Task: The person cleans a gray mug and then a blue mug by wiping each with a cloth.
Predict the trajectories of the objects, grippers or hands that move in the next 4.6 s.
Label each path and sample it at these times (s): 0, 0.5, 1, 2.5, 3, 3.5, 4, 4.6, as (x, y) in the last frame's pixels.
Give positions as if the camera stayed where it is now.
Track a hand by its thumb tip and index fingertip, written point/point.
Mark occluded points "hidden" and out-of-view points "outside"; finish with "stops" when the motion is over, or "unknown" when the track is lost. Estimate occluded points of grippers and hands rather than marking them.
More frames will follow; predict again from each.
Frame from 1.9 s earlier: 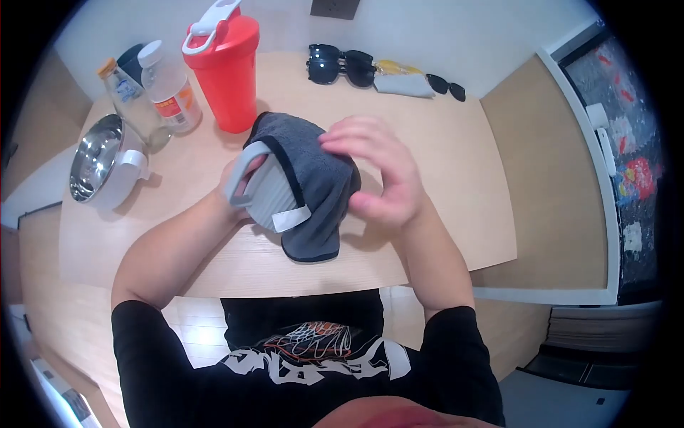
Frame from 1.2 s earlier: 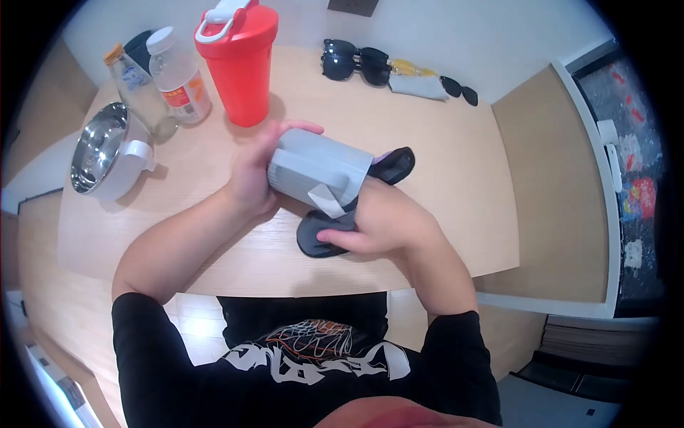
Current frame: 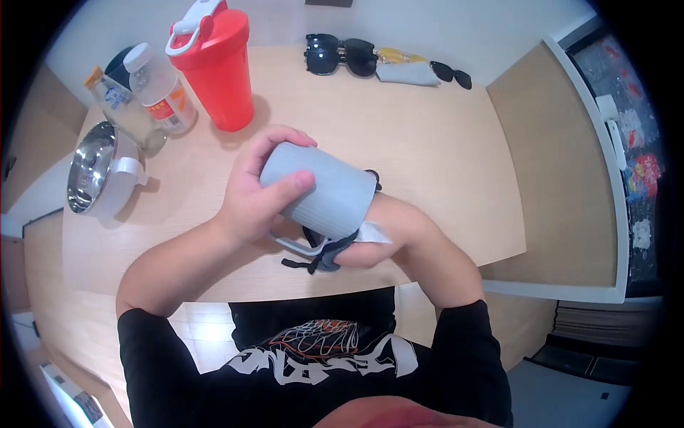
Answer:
gray ribbed mug: (321, 190) (318, 178) (309, 183) (314, 175) (316, 154) (304, 171) (308, 168) (291, 153)
gray and purple cleaning cloth: (329, 248) (326, 227) (299, 251) (322, 238) (325, 206) (301, 240) (306, 230) (374, 171)
left hand: (303, 176)/(305, 142) (272, 197)/(282, 123) (276, 198)/(280, 124) (285, 135)/(300, 129) (269, 150)/(283, 110) (279, 196)/(267, 115) (244, 137)/(287, 117) (231, 135)/(262, 117)
right hand: (336, 255)/(292, 230) (315, 229)/(293, 204) (311, 249)/(285, 202) (331, 226)/(299, 196) (335, 202)/(310, 182) (316, 227)/(295, 177) (311, 232)/(295, 191) (409, 169)/(395, 137)

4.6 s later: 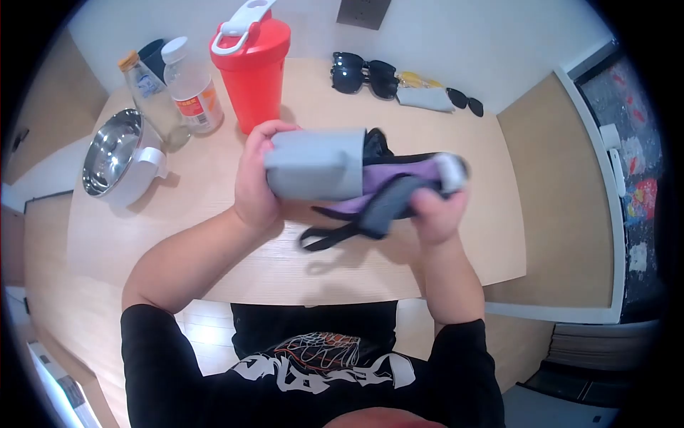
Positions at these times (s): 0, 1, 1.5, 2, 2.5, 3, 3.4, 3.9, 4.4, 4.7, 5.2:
gray ribbed mug: (316, 165) (359, 142) (322, 108) stops
gray and purple cleaning cloth: (390, 189) (422, 181) (422, 181) (422, 181) (422, 181) (422, 181) (422, 181) (422, 181) (431, 184) (393, 177) (405, 155)
dark blue ribbed mug: (152, 57) (152, 57) (152, 57) (152, 57) (149, 57) hidden (352, 280) (346, 189) (335, 199) (327, 189) (327, 187)
left hand: (265, 140)/(293, 127) (328, 182)/(348, 213) (336, 215)/(347, 227) (42, 145)/(47, 137) (142, 79)/(135, 79) (64, 73)/(56, 84) (241, 299)/(211, 292) (330, 214)/(341, 163) (305, 200)/(333, 173) (294, 173)/(326, 170) (297, 169)/(330, 167)
right hand: (427, 189)/(415, 159) (399, 152)/(397, 143) (360, 129)/(343, 146) (341, 145)/(344, 133) (333, 154)/(344, 139) (337, 154)/(354, 138) (368, 314)/(359, 163) (362, 177)/(358, 144) (372, 169)/(371, 148) (393, 134)/(393, 133) (449, 131)/(415, 126)

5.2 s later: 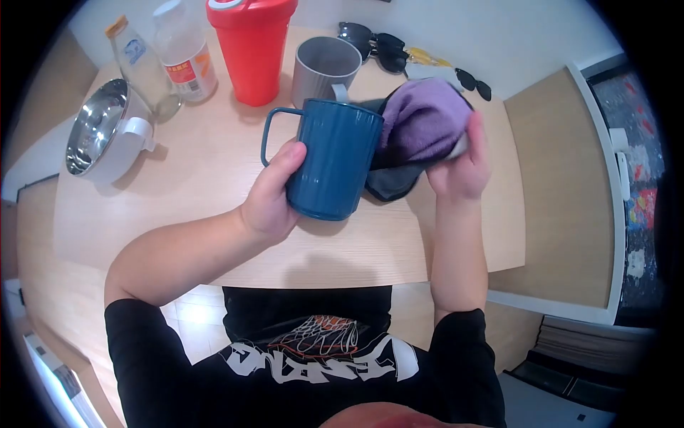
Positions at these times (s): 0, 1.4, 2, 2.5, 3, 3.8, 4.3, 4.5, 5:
gray and purple cleaning cloth: (417, 131) (347, 176) (338, 168) (341, 140) (335, 196) (361, 210) (348, 206) (331, 184) (324, 184)
dark blue ribbed mug: (332, 159) (311, 155) (321, 135) (305, 129) (332, 148) (328, 179) (313, 163) (327, 141) (328, 133)
left hand: (299, 139)/(334, 139) (313, 198)/(313, 120) (287, 179)/(312, 120) (289, 171)/(326, 135) (299, 176)/(321, 119) (331, 200)/(327, 134) (292, 166)/(316, 123) (273, 161)/(320, 117) (275, 143)/(318, 117)
right hand: (468, 110)/(433, 101) (324, 209)/(371, 113) (318, 241)/(313, 223) (334, 209)/(330, 193) (341, 223)/(330, 221) (368, 168)/(366, 146) (341, 190)/(334, 157) (331, 222)/(311, 214) (336, 210)/(314, 201)

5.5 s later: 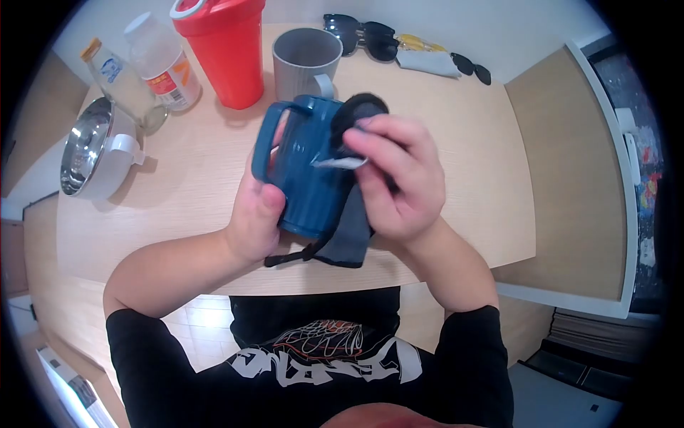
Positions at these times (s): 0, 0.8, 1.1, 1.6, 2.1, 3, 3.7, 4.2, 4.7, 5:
gray and purple cleaning cloth: (348, 203) (357, 211) (325, 236) (314, 217) (350, 243) (364, 222) (363, 218) (349, 227) (346, 251) (328, 264)
dark blue ribbed mug: (314, 167) (312, 162) (306, 153) (302, 160) (311, 170) (319, 168) (316, 160) (319, 159) stops
left hand: (248, 180)/(303, 120) (241, 177)/(297, 122) (212, 180)/(282, 116) (260, 200)/(281, 122) (283, 190)/(304, 132) (291, 170)/(316, 150) (286, 156)/(321, 138) (288, 154)/(318, 136) (287, 162)/(326, 147) (273, 148)/(326, 148)
right hand: (352, 170)/(341, 144) (354, 168)/(352, 141) (333, 241)/(313, 238) (327, 244)/(313, 237) (340, 190)/(347, 186) (359, 159)/(362, 150) (351, 178)/(353, 171) (340, 194)/(343, 186) (330, 204)/(333, 192) (313, 232)/(308, 226)

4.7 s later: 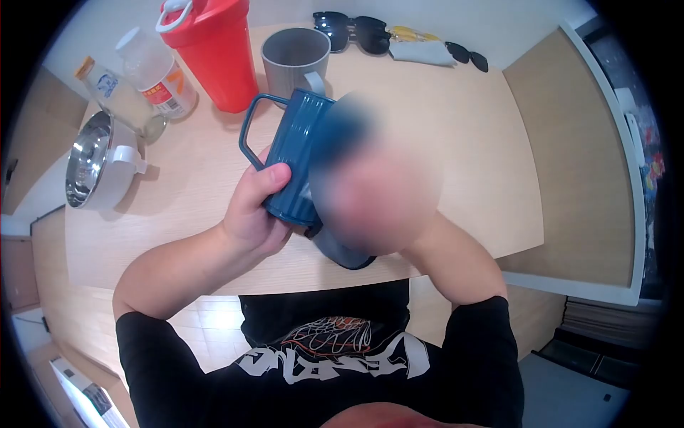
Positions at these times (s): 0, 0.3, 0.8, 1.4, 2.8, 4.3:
gray and purple cleaning cloth: (344, 246) (326, 259) (351, 232) (364, 217) (363, 218) (331, 201)
dark blue ribbed mug: (307, 155) (311, 151) (314, 167) (316, 166) (327, 153) (321, 154)
left hand: (279, 161)/(319, 144) (266, 148)/(320, 144) (271, 157)/(325, 151) (279, 159)/(328, 151) (299, 178)/(302, 119) (277, 154)/(322, 146)
right hand: (326, 200)/(328, 188) (311, 228)/(303, 223) (336, 190)/(339, 183) (361, 146)/(378, 139) (364, 154)/(376, 144) (317, 252)/(313, 248)

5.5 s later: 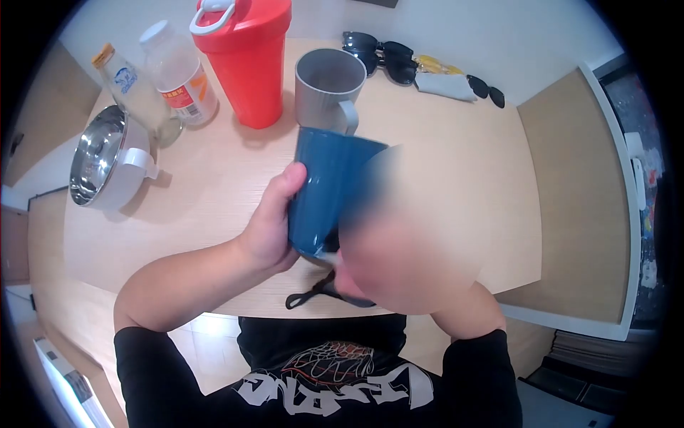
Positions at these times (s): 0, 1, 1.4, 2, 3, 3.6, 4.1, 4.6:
gray and purple cleaning cloth: (333, 284) (333, 261) (379, 255) (381, 255) (391, 239) (394, 221) (398, 235) (400, 225)
dark blue ribbed mug: (331, 190) (326, 204) (333, 218) (335, 202) (313, 182) (324, 204) (336, 217) (321, 195)
left hand: (298, 163)/(345, 165) (299, 171)/(352, 172) (297, 174)/(343, 150) (312, 186)/(335, 138) (281, 170)/(334, 152) (323, 223)/(339, 158) (343, 270)/(336, 166) (307, 223)/(330, 147)
right hand: (349, 260)/(354, 254) (354, 253)/(364, 251) (377, 207)/(397, 197) (373, 202)/(388, 189) (425, 197)/(433, 178) (385, 168)/(378, 156) (383, 176)/(360, 191) (405, 174)/(380, 195)

